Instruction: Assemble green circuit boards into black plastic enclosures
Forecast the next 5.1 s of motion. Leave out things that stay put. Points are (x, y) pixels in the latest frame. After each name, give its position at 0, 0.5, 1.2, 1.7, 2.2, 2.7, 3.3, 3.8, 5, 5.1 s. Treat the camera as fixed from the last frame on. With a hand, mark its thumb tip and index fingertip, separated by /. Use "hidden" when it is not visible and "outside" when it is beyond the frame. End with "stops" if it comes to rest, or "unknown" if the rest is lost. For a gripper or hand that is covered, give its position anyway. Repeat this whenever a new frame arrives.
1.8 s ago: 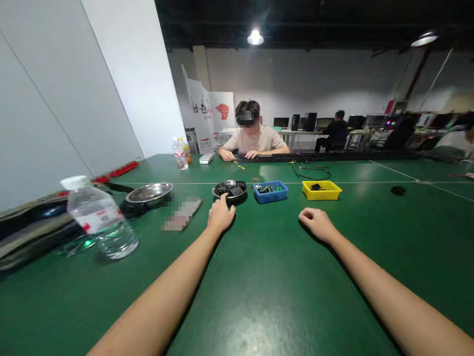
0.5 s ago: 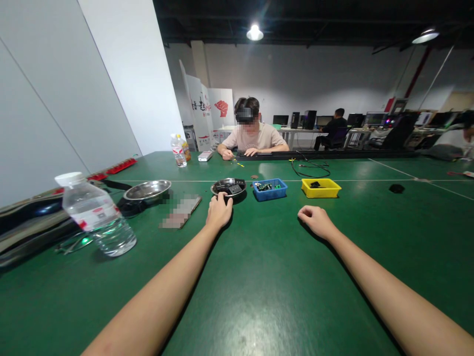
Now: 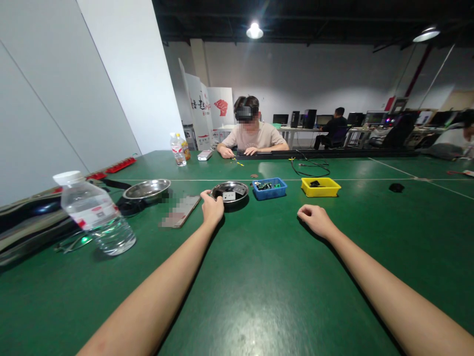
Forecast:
steel bowl of black enclosures: (230, 195) (240, 206) (270, 257) (269, 263) (270, 263) (276, 265) (282, 272) (242, 213) (224, 190) (224, 190)
black plastic enclosure: hidden hidden hidden hidden hidden (274, 235) (275, 233) (294, 208) (258, 237) (258, 236)
black enclosure marked SPD: hidden (244, 207) (259, 264) (261, 269) (267, 260) (273, 274) (280, 289) (252, 215) hidden hidden
left hand: (218, 198)/(211, 191) (222, 201)/(226, 196) (251, 234)/(265, 226) (257, 234)/(264, 235) (258, 234)/(264, 235) (260, 235)/(262, 242) (265, 238)/(263, 246) (225, 208)/(229, 201) (270, 252)/(263, 238) (270, 249)/(262, 236)
right hand: (299, 214)/(298, 218) (299, 214)/(298, 219) (288, 219)/(290, 225) (270, 286)/(255, 257) (273, 274)/(268, 255) (272, 245)/(270, 233) (277, 239)/(275, 232) (296, 209)/(296, 209) (280, 235)/(276, 234) (281, 235)/(277, 233)

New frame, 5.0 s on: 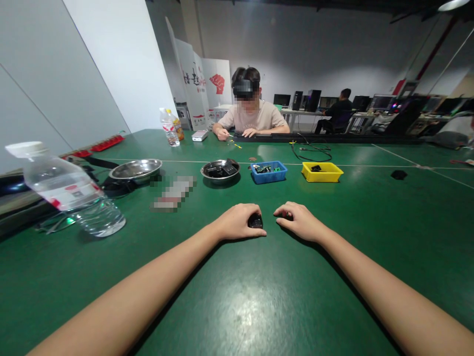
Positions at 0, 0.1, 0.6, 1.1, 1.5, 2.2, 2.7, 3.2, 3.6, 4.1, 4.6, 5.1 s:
blue plastic tray: (268, 172) (268, 172) (266, 173) (270, 180) (268, 196) (267, 192) (273, 194) (272, 193) (269, 192) stops
green circuit board: hidden hidden hidden hidden hidden hidden hidden (283, 197) (278, 212) (274, 221) stops
left hand: (267, 236)/(260, 222) (267, 233)/(259, 220) (267, 231)/(260, 221) (258, 209)/(256, 213) (256, 210)/(250, 186) (254, 209)/(253, 190) (258, 212)/(258, 193) (256, 211)/(257, 191) (255, 208)/(253, 189) (255, 206)/(251, 190) (254, 204)/(250, 189) (250, 205)/(243, 196)
right hand: (277, 220)/(274, 218) (278, 219)/(275, 218) (275, 185)/(277, 171) (281, 187)/(279, 183) (285, 209)/(281, 202) (289, 206)/(284, 198) (272, 204)/(264, 194) (278, 198)/(281, 196) (278, 209)/(280, 214) (274, 215)/(275, 222) (272, 220)/(272, 221) (280, 205)/(277, 205)

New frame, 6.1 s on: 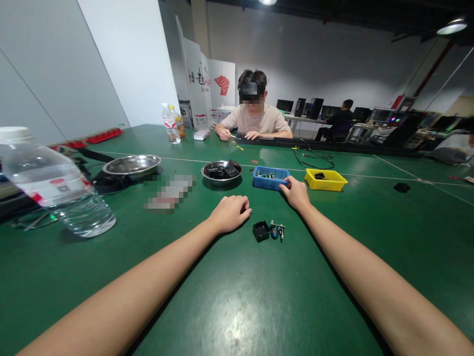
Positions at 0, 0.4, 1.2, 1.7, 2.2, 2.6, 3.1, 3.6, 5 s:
yellow plastic tray: (325, 180) (325, 180) (323, 180) (325, 176) (302, 186) (289, 189) (282, 192) (277, 195) (282, 193)
left hand: (251, 210)/(246, 213) (267, 235)/(263, 223) (263, 234)/(262, 224) (261, 233)/(262, 225) (264, 226)/(268, 211) (269, 225)/(280, 207) (271, 225)/(275, 206) (274, 230)/(268, 213) (266, 214)/(269, 213)
right hand: (280, 186)/(282, 185) (289, 183)/(292, 175) (314, 187)/(316, 185) (319, 191)/(319, 189) (305, 212)/(305, 213) (296, 218)/(294, 221) (292, 220)/(289, 223) (295, 219)/(292, 221) (297, 217)/(293, 221)

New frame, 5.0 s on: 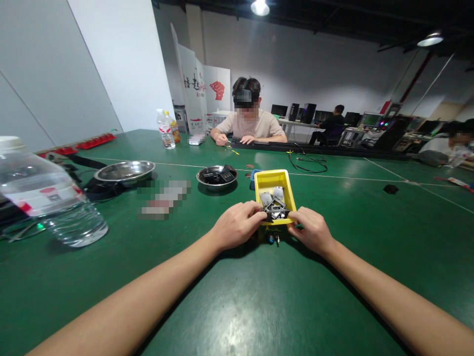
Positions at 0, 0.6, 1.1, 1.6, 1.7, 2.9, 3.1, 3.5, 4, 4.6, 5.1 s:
yellow plastic tray: (275, 198) (287, 195) (285, 195) (268, 203) (268, 203) (271, 202) (271, 202) (267, 205) (268, 204) (266, 205) (281, 192)
small black plastic cover: (267, 215) (258, 204) (260, 206) (262, 205) (261, 204) hidden hidden hidden hidden hidden hidden
left hand: (261, 218)/(264, 217) (253, 211)/(256, 210) (254, 211)/(257, 209) (261, 210)/(260, 208) (260, 207)/(260, 206) (260, 219)/(266, 216) (259, 219)/(265, 216) (262, 221)/(267, 218) (261, 220)/(269, 210) (260, 216)/(263, 215) (240, 192)/(241, 190)
right hand: (290, 220)/(287, 224) (296, 214)/(296, 214) (295, 216)/(294, 217) (284, 228)/(282, 232) (283, 228)/(280, 233) (286, 226)/(284, 230) (285, 227)/(283, 231) (285, 228)/(282, 233) (285, 228)/(281, 231) (283, 228)/(280, 232) (293, 217)/(291, 218)

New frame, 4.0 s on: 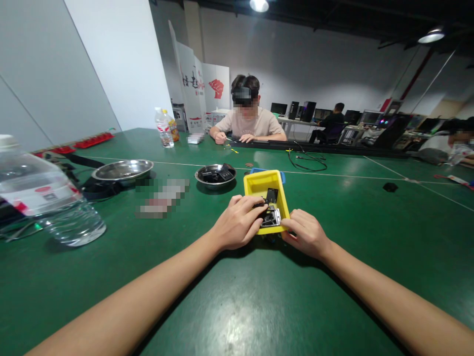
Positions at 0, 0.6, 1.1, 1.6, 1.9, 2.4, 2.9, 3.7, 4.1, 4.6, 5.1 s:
yellow plastic tray: (267, 203) (265, 203) (279, 190) (321, 187) stops
black plastic enclosure: (249, 238) (249, 238) (249, 238) (249, 238) (249, 238) (249, 238) (248, 236) (263, 227) (264, 227) (262, 231) (262, 231)
green circuit board: (271, 236) (271, 236) (271, 236) (271, 236) (271, 236) (274, 235) (285, 219) (272, 225) (275, 225) (272, 228) (281, 217)
black plastic frame: hidden hidden (246, 192) (251, 211) (255, 217) (260, 229) (274, 234) stops
small black plastic cover: hidden hidden hidden hidden hidden (256, 219) (268, 213) stops
left hand: (260, 219)/(268, 209) (259, 215)/(262, 213) (239, 190)/(239, 189) (248, 205)/(244, 203) (255, 211)/(252, 212) (256, 212)/(261, 215) (252, 237)/(253, 228) (270, 238)/(268, 222) stops
right hand: (284, 226)/(280, 230) (282, 226)/(279, 231) (292, 216)/(289, 217) (319, 194)/(322, 194) (312, 198)/(312, 192) (275, 240)/(269, 234) (282, 225)/(281, 214) (279, 233)/(271, 226) (281, 235)/(271, 227) (279, 237)/(267, 231) (286, 222)/(282, 218)

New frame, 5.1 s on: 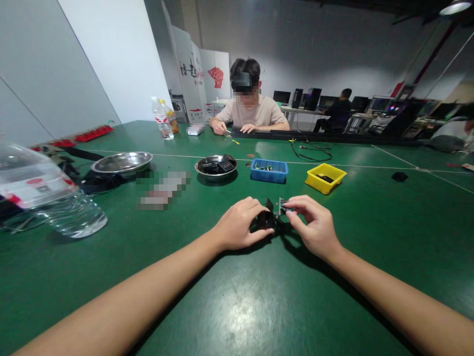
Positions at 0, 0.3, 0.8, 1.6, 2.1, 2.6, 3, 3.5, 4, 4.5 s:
blue plastic tray: (269, 171) (269, 171) (269, 171) (269, 171) (267, 172) (269, 177) (271, 176) (282, 181) (285, 181) (281, 186)
black plastic enclosure: (263, 222) (259, 228) (260, 235) stops
green circuit board: (282, 208) (295, 198) (307, 203) (304, 203) (304, 203) (300, 201) (300, 200) (288, 188) hidden hidden
left hand: (273, 231)/(270, 217) (263, 237)/(271, 222) (261, 213)/(260, 211) (256, 184)/(253, 168) (254, 181)/(252, 174) (256, 185)/(250, 179) (257, 186)/(251, 182) (265, 191)/(258, 188) stops
right hand: (288, 213)/(283, 209) (299, 199)/(301, 196) (308, 196)/(304, 191) (301, 195)/(298, 190) (303, 194)/(299, 191) (298, 193)/(298, 192) (302, 195)/(298, 192) (293, 192)/(289, 188) (290, 191)/(284, 184) (286, 195)/(289, 195)

